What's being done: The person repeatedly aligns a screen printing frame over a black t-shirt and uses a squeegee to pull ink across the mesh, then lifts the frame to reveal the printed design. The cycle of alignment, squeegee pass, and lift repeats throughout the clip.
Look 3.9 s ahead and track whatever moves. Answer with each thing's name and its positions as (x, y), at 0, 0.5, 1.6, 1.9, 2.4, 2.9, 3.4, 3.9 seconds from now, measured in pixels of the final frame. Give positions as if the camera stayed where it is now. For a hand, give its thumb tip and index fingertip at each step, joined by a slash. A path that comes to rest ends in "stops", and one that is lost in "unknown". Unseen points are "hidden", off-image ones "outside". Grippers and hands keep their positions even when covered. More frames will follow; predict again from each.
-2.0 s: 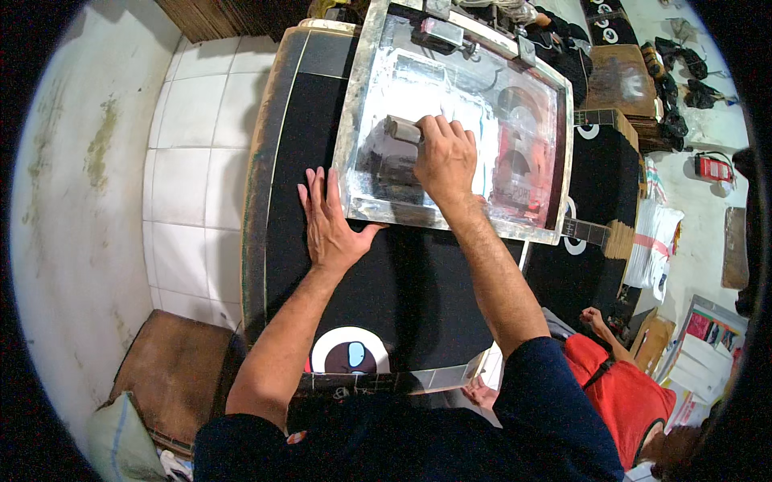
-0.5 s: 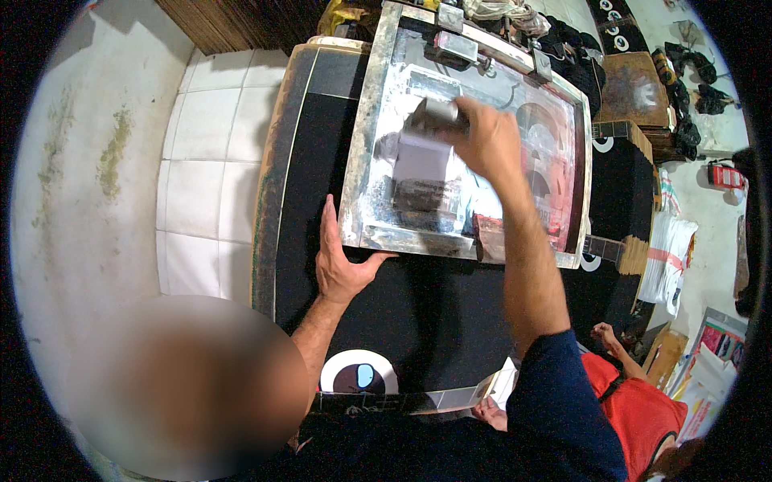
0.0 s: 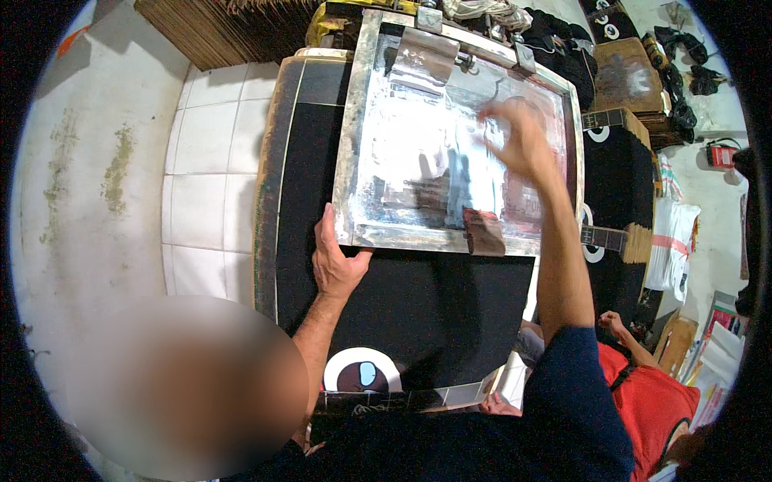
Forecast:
hinged screen printing frame: (461, 139) (468, 143) (476, 153) (527, 87) (563, 24) (553, 20) (561, 21) (554, 4)
small squeegee: (484, 231) (488, 206) (485, 216) (598, 126) (655, 37) (646, 30) (653, 42) hidden
left hand: (371, 239)/(327, 203) (365, 236)/(324, 204) (367, 232)/(323, 195) (428, 180)/(300, 115) unknown
right hand: (469, 148)/(477, 115) (496, 212)/(488, 198) (482, 222)/(489, 210) (584, 124)/(598, 118) (642, 19)/(647, 24) (634, 15)/(644, 20) (642, 24)/(651, 30) (658, 22)/(654, 23)

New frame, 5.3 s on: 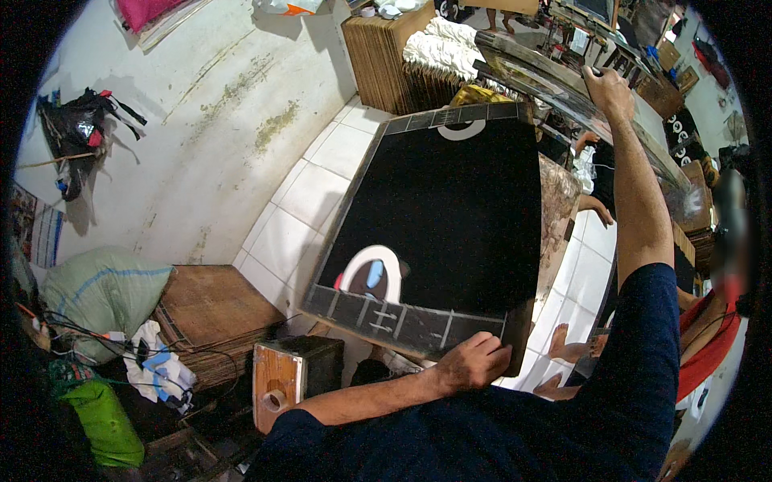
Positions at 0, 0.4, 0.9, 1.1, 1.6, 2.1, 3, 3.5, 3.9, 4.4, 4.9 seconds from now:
board with black t-shirt: (434, 229) (444, 230) (476, 240) (466, 261) (455, 253) (455, 257) (451, 255) (454, 253) stops
left hand: (491, 364)/(511, 349) (325, 250)/(312, 255) (328, 245)/(331, 260) (335, 253)/(333, 266) (343, 268)/(328, 256) (342, 265)/(321, 249) (339, 264)/(323, 252) (339, 270)/(318, 252) (387, 244)/(376, 210) (523, 175)/(518, 158) (515, 171)/(515, 160)
right hand: (584, 67)/(601, 75) (587, 73)/(603, 78) (588, 75)/(602, 90) (586, 76)/(599, 84) (588, 66)/(603, 74) (599, 56)/(623, 70) (596, 42)/(624, 53) (599, 45)/(621, 60) (598, 43)/(617, 60) (594, 21)/(603, 25) unknown

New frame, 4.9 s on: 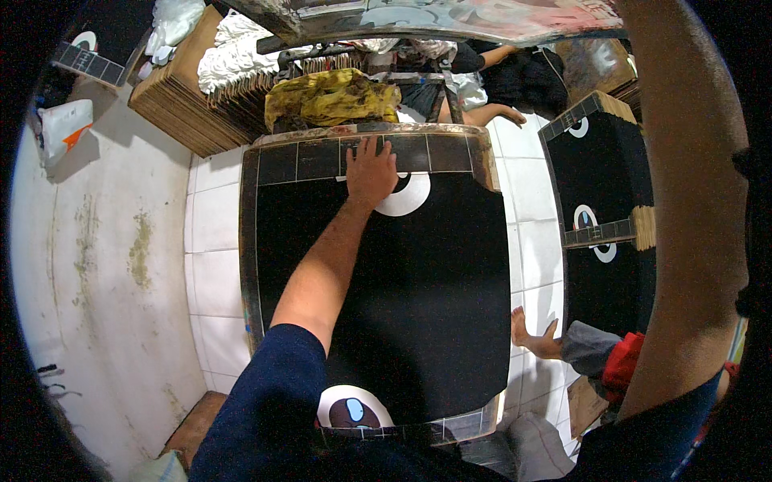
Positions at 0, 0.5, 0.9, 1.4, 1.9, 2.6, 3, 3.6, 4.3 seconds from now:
hinged screen printing frame: (434, 15) (435, 22) (396, 17) (419, 175) (405, 185) stops
wide squeegee: hidden hidden hidden (345, 120) (345, 120) (345, 120) (345, 120) (345, 120) (345, 152)
small squeegee: hidden hidden hidden (415, 264) (396, 153) (398, 206) (394, 168) (388, 268) (372, 267)
left hand: (392, 159)/(384, 142) (407, 235)/(413, 201) (359, 136)/(334, 111) (297, 276)/(323, 270) outside outside outside/(335, 467) (342, 294)/(291, 251) (342, 289)/(297, 248)

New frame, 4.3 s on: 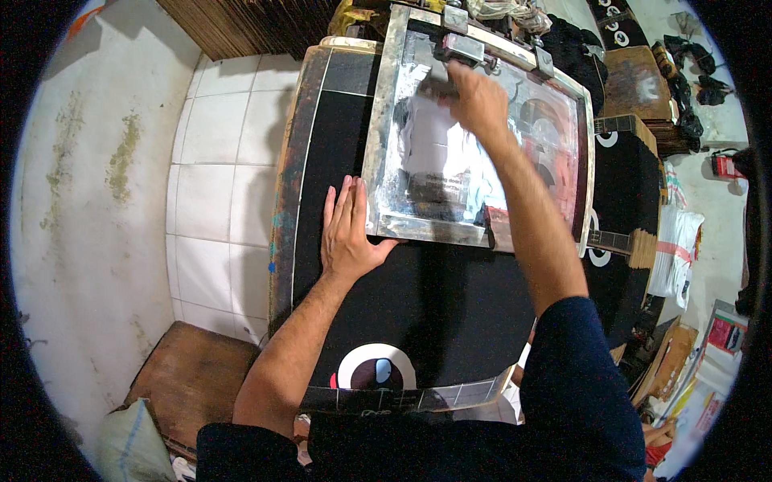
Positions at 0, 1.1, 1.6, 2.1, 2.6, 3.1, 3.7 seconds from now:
wide squeegee: (444, 87) (435, 158) (447, 151) (441, 126) (446, 49) (453, 55) (453, 55)
small squeegee: (496, 227) (496, 227) (496, 227) (496, 227) (496, 227) (524, 210) (513, 110)
left hand: (394, 236)/(359, 179) (392, 232)/(371, 185) (394, 235)/(377, 191) (394, 236)/(371, 189) (387, 232)/(348, 187) (380, 229)/(351, 186) (375, 229)/(346, 188)
right hand: (446, 98)/(452, 81) (454, 166)/(448, 147) (458, 158)/(457, 137) (456, 133)/(457, 116) (452, 69)/(458, 39) (509, 215)/(512, 192) (495, 120)/(498, 100)

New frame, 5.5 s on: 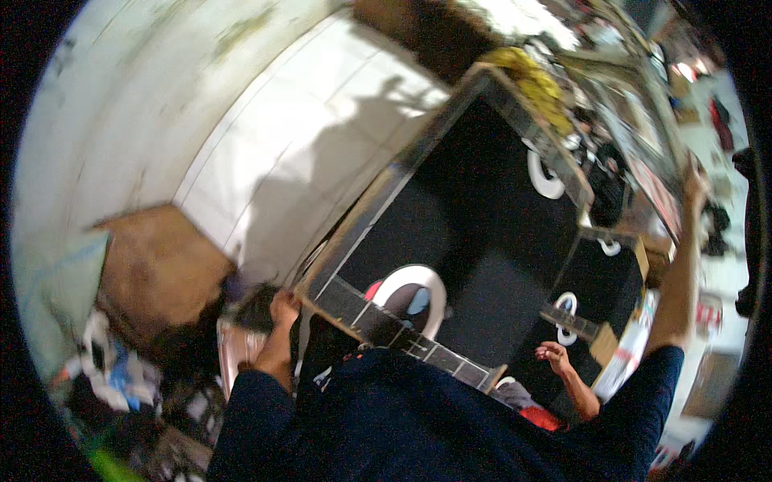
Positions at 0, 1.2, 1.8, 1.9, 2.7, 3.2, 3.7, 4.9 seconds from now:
hinged screen printing frame: (627, 139) (622, 132) (627, 155) (630, 154) (639, 179) (681, 249) hidden (643, 181)
board with black t-shirt: hidden (390, 138) (433, 210) (420, 198) (452, 234) (448, 233) (448, 233) (460, 229)
left hand: (295, 295)/(291, 293) (384, 108)/(372, 111) (371, 261)/(344, 240) (308, 240)/(283, 238) (329, 244)/(314, 244) (331, 259)/(306, 245) (327, 254)/(297, 233) (540, 179)/(542, 147)
right hand: (681, 144)/(679, 137) (662, 142)/(672, 145) (654, 136)/(660, 139) (656, 138)/(661, 141) (664, 152)/(665, 159) (671, 140)/(673, 145) (678, 133)/(678, 146) (677, 132)/(677, 138)

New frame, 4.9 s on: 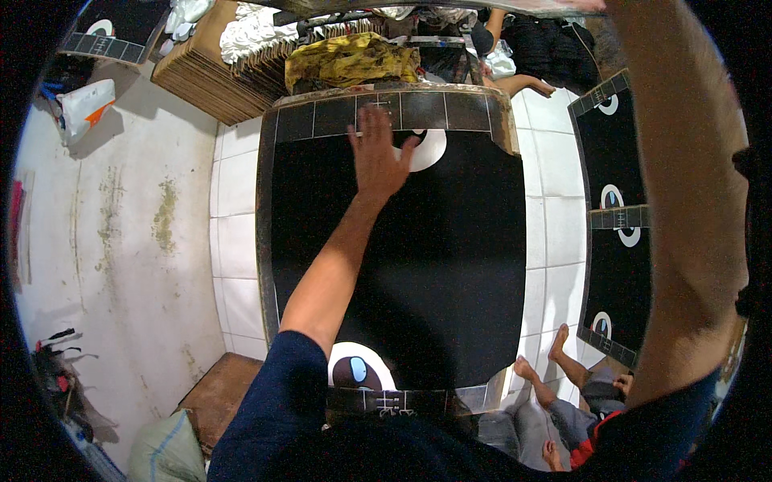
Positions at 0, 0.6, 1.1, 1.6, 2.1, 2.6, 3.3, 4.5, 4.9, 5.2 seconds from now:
hinged screen printing frame: (495, 5) (410, 144) (400, 140) (400, 140) (400, 140) (400, 140) (400, 140) (409, 147) (415, 145) (427, 152)
small squeegee: hidden (435, 189) (466, 121) (423, 106) (428, 123) (438, 128) (442, 141) (459, 151) (444, 109) (462, 215)
left hand: (412, 137)/(379, 106) (322, 236)/(316, 231) (362, 251)/(311, 219) (360, 250)/(311, 218) (359, 249)/(310, 217) (361, 251)/(313, 219) (366, 251)/(317, 219) stops
right hand: outside (428, 199)/(435, 185) (457, 122)/(476, 119) (425, 112)/(419, 98) (430, 128)/(420, 121) (444, 133)/(439, 122) (449, 144)/(447, 135) (460, 159)/(458, 142) (448, 119)/(448, 101) (471, 222)/(462, 205)

